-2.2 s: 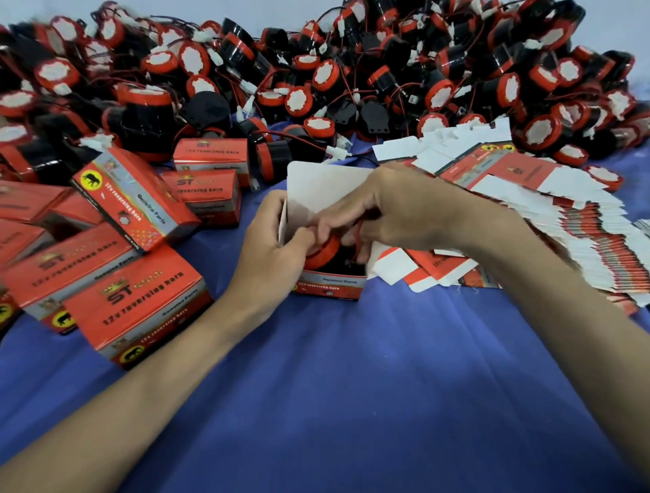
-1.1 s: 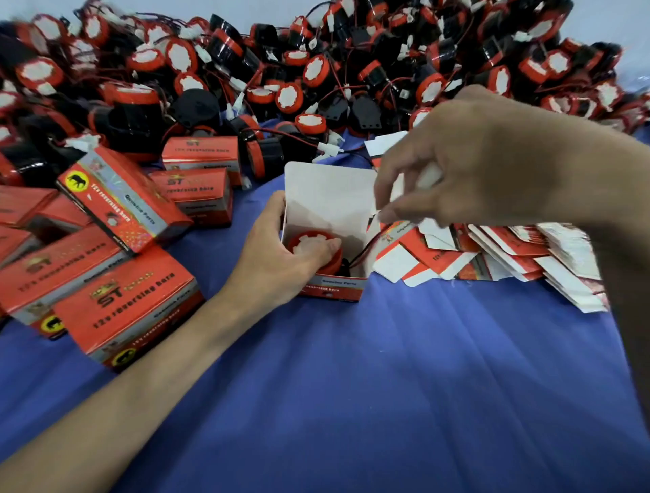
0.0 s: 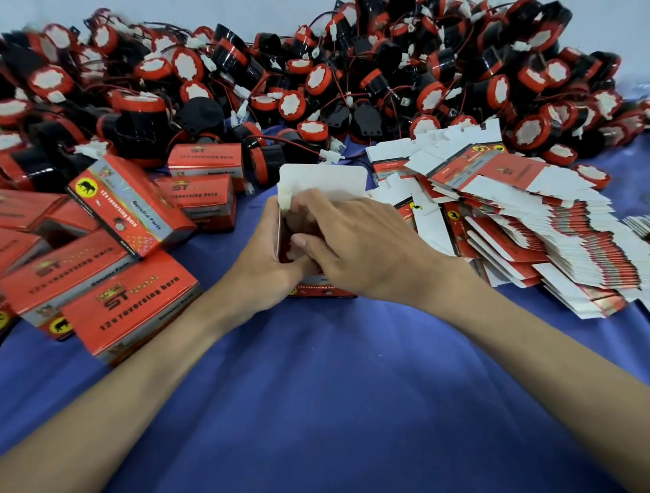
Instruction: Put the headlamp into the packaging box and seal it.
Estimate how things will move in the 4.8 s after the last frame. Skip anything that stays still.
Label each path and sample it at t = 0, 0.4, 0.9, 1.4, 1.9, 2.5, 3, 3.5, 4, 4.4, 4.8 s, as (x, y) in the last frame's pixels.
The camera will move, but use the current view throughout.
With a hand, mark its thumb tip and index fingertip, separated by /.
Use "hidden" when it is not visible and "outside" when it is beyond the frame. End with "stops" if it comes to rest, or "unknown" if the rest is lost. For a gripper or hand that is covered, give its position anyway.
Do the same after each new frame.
red cardboard packaging box: (321, 264) (321, 267) (320, 271) (324, 268) (325, 271) (326, 273) (325, 276) (327, 276) (325, 276) (319, 274) (330, 271)
black and red wired headlamp: (300, 249) (303, 241) (309, 247) (314, 252) (317, 265) (318, 259) (316, 263) (322, 264) (321, 264) (332, 276) (332, 276)
left hand: (329, 256)/(319, 207) (316, 265)/(318, 215) (312, 269)/(319, 225) (306, 254)/(315, 214) (314, 261)/(321, 199) (311, 217)/(321, 195) (306, 218)/(320, 197) (311, 226)/(326, 190) (290, 205)/(324, 198) (310, 207)/(331, 201) (323, 233)/(338, 216)
right hand: (291, 230)/(292, 210) (287, 235)/(300, 206) (280, 201)/(296, 198) (304, 199)/(315, 205) (287, 233)/(298, 252) (288, 255)/(290, 254) (284, 254)/(288, 223) (289, 252)/(296, 259) (294, 255)/(293, 248) (311, 243)/(313, 253) (349, 232)/(359, 201)

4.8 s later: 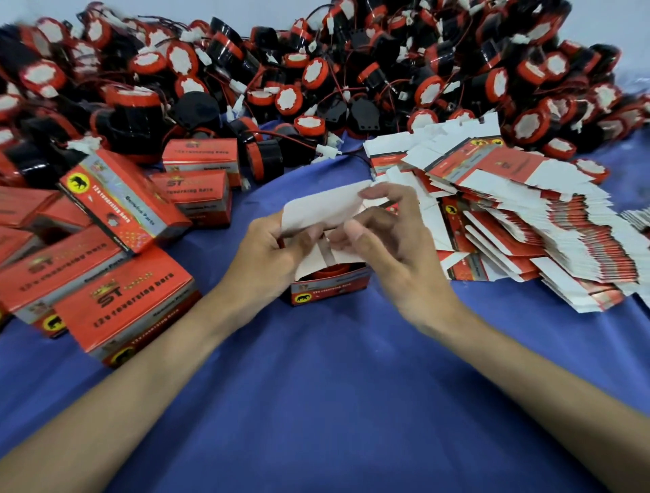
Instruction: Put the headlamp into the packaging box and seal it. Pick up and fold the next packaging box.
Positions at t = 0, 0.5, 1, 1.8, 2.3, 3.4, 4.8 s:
red cardboard packaging box: (327, 266) (326, 271) (322, 268) (335, 263) (271, 197) (266, 196) (266, 196)
red cardboard packaging box: hidden hidden hidden hidden hidden (352, 182) (347, 278)
left hand: (320, 228)/(334, 211) (337, 229)/(345, 213) (329, 249)/(335, 215) (332, 261)/(346, 224) (279, 233)/(291, 214) (294, 216)/(298, 185) (318, 241)/(329, 204)
right hand: (345, 226)/(355, 195) (353, 240)/(339, 209) (348, 249)/(344, 223) (373, 214)/(370, 209) (404, 216)/(415, 194) (367, 225)/(368, 195) (325, 300)/(281, 240)

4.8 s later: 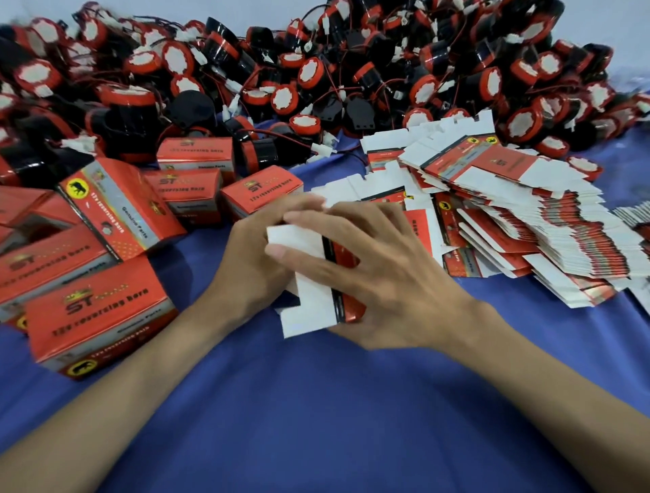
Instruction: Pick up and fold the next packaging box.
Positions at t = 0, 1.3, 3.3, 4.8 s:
red cardboard packaging box: (340, 274) (360, 247) (333, 281) (331, 283)
left hand: (312, 238)/(322, 202) (309, 222)/(309, 192) (306, 223)/(328, 212) (317, 235)/(316, 225)
right hand: (319, 297)/(275, 237) (319, 286)/(340, 244) (325, 250)/(324, 249) (327, 247)/(341, 255)

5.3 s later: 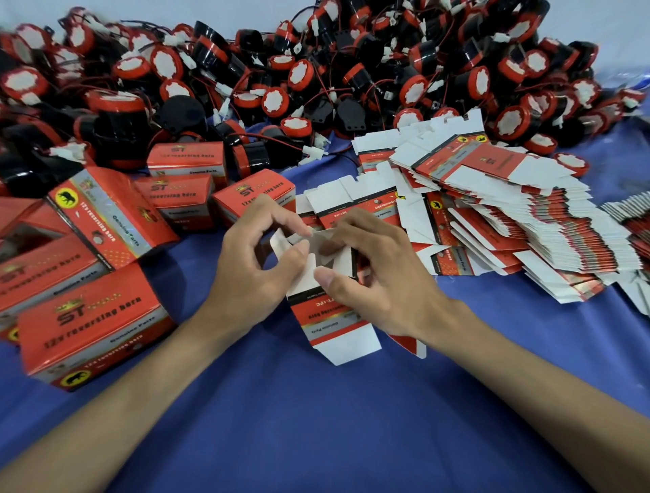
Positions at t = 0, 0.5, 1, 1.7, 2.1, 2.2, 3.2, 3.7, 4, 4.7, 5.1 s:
red cardboard packaging box: (327, 293) (326, 297) (330, 294) (329, 288) (330, 281) (330, 279) (304, 229) (302, 224) (294, 221) (306, 225) (309, 213)
left hand: (305, 237)/(308, 234) (303, 249)/(322, 245) (318, 246)/(338, 210) (320, 233)/(351, 211) (360, 266)/(380, 258) (359, 263)/(379, 256) (323, 242)/(324, 203) (303, 224)/(288, 182) (296, 216)/(265, 167) (311, 207)/(309, 188) (313, 253)/(314, 173)
right hand: (316, 259)/(322, 256) (318, 262)/(324, 253) (314, 265)/(330, 263) (306, 283)/(325, 224) (313, 294)/(337, 219) (311, 297)/(337, 220) (305, 260)/(337, 182) (326, 238)/(342, 268) (324, 239)/(338, 268) (335, 227)/(354, 267) (363, 215)/(331, 200)

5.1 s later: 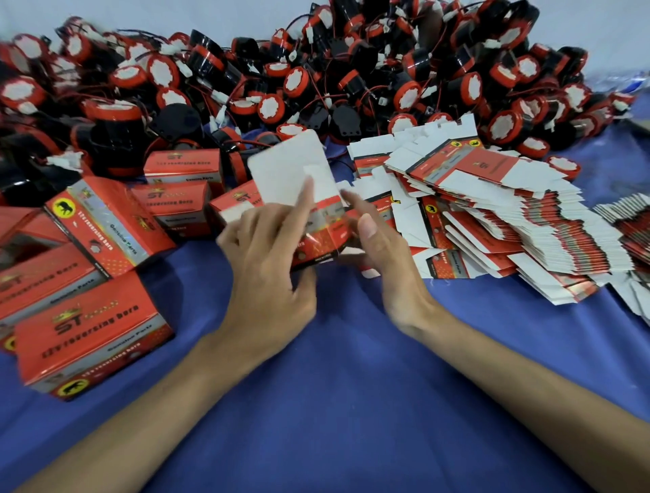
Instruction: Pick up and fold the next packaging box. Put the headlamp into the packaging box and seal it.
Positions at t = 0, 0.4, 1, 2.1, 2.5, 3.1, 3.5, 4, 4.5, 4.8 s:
red cardboard packaging box: (305, 219) (292, 234) (298, 242) (299, 241) (302, 243) (303, 242) (313, 257) (318, 267) (327, 269) (325, 270)
black and red wired headlamp: (224, 140) (224, 140) (224, 140) (346, 268) (358, 264) (356, 259) (339, 224) (323, 252) (331, 261) (325, 261)
left hand: (308, 258)/(309, 179) (288, 215)/(246, 172) (307, 240)/(283, 207) (326, 250)/(279, 203) (330, 252)/(284, 197) (313, 258)/(284, 199) (349, 268)/(309, 197) (348, 282)/(308, 194) (325, 251)/(324, 234) (318, 247)/(318, 225)
right hand: (357, 221)/(327, 206) (340, 249)/(327, 211) (297, 162)/(305, 133) (438, 179)/(426, 207) (347, 264)/(348, 188) (345, 283)/(352, 225) (349, 237)/(351, 155) (324, 259)/(316, 235) (348, 241)/(355, 231) (358, 232)/(331, 215)

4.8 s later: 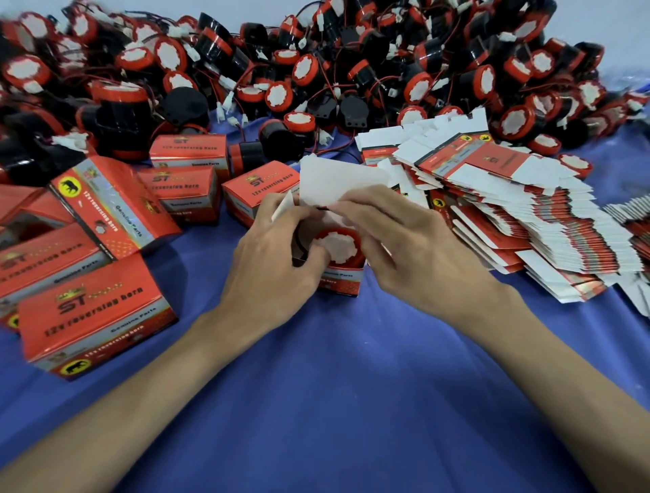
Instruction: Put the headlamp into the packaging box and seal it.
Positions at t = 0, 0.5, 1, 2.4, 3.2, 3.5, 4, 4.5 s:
red cardboard packaging box: (331, 260) (328, 260) (327, 258) (318, 250) (311, 245) (314, 243) (318, 248) (318, 252)
black and red wired headlamp: (335, 247) (324, 243) (325, 246) (314, 237) (306, 234) (312, 242) (324, 256) (324, 256)
left hand: (324, 236)/(325, 215) (303, 232)/(315, 206) (302, 234)/(318, 218) (326, 244)/(322, 221) (329, 241)/(295, 193) (319, 234)/(322, 211) (308, 239)/(310, 180) (318, 233)/(317, 200)
right hand: (366, 222)/(339, 204) (365, 228)/(354, 233) (354, 252)/(343, 218) (341, 257)/(339, 262) (330, 255)/(344, 197) (335, 245)/(326, 214) (346, 222)/(361, 168) (361, 201)/(343, 212)

